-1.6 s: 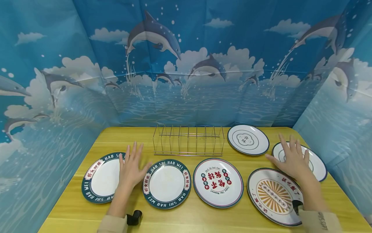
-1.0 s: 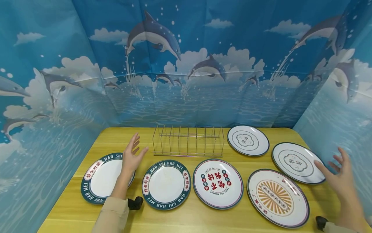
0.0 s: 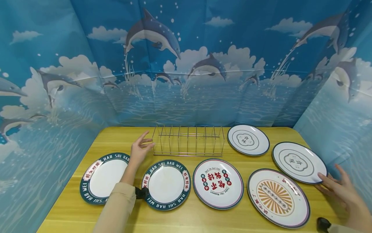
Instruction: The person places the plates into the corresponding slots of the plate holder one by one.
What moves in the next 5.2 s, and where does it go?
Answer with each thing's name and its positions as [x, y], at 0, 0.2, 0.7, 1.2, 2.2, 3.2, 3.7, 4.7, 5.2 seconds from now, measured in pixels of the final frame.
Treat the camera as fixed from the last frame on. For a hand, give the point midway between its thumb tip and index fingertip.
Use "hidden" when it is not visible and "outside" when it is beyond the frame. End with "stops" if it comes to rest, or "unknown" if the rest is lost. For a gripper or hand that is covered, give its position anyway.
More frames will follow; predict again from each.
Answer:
white plate with black floral emblem: [299, 163] [299, 163] [298, 163] [299, 163] [300, 164] [290, 134] [247, 120] [185, 117] [173, 120]
right hand: [335, 167] [331, 169] [324, 167] [322, 168] [324, 166] [319, 134] [271, 116] [199, 111] [181, 113]

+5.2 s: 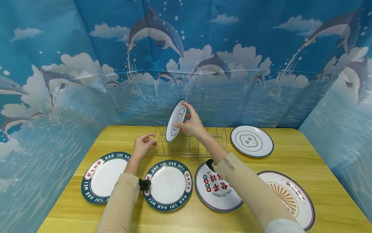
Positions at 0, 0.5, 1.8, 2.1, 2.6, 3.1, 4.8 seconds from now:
white plate with black floral emblem: [176, 120] [171, 123] [168, 131] stops
right hand: [184, 113] [172, 117] [169, 127] [179, 120] [214, 117] [260, 128] [318, 185]

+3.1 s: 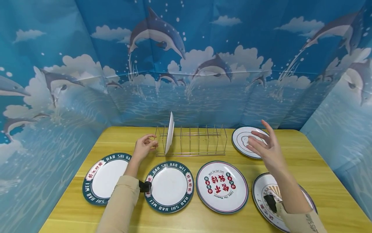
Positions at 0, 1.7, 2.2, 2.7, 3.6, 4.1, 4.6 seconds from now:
plate with orange sunburst: [276, 199] [276, 199] [283, 200] [285, 199] [280, 157] [234, 135] [202, 126]
right hand: [262, 130] [320, 187] [310, 197] [313, 196] [311, 158] [260, 131] [220, 121]

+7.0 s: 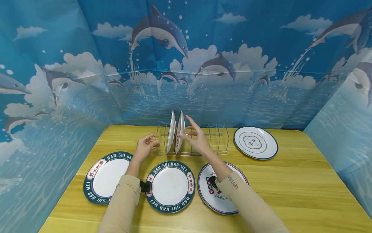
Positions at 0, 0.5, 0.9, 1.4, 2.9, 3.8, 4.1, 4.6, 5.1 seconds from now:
white plate with black floral emblem: [255, 143] [255, 143] [255, 143] [255, 143] [256, 142] [253, 145] [255, 140] [254, 118] [225, 115]
right hand: [190, 124] [234, 111] [271, 119] [289, 136] [274, 149] [276, 145] [278, 142] [279, 123] [247, 114]

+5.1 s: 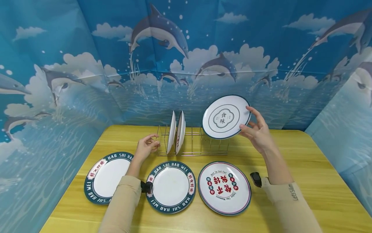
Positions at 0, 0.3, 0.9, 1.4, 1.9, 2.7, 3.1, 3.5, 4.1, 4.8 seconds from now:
white plate with black floral emblem: [226, 117] [208, 120] [195, 123] [190, 128] [189, 132] stops
right hand: [249, 115] [227, 117] [204, 123] [196, 128] [193, 133] [212, 122] [243, 125] [259, 144] [256, 162] [246, 178]

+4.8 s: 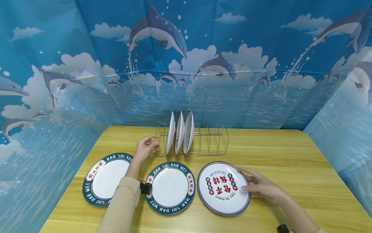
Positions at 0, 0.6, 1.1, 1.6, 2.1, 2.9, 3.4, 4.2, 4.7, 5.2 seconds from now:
plate with red Chinese characters: [224, 188] [224, 187] [224, 184] [235, 156] [224, 129] [204, 123] [199, 125] [197, 132] stops
right hand: [245, 177] [243, 183] [247, 176] [260, 151] [244, 126] [214, 122] [206, 125] [201, 132] [206, 132] [203, 160]

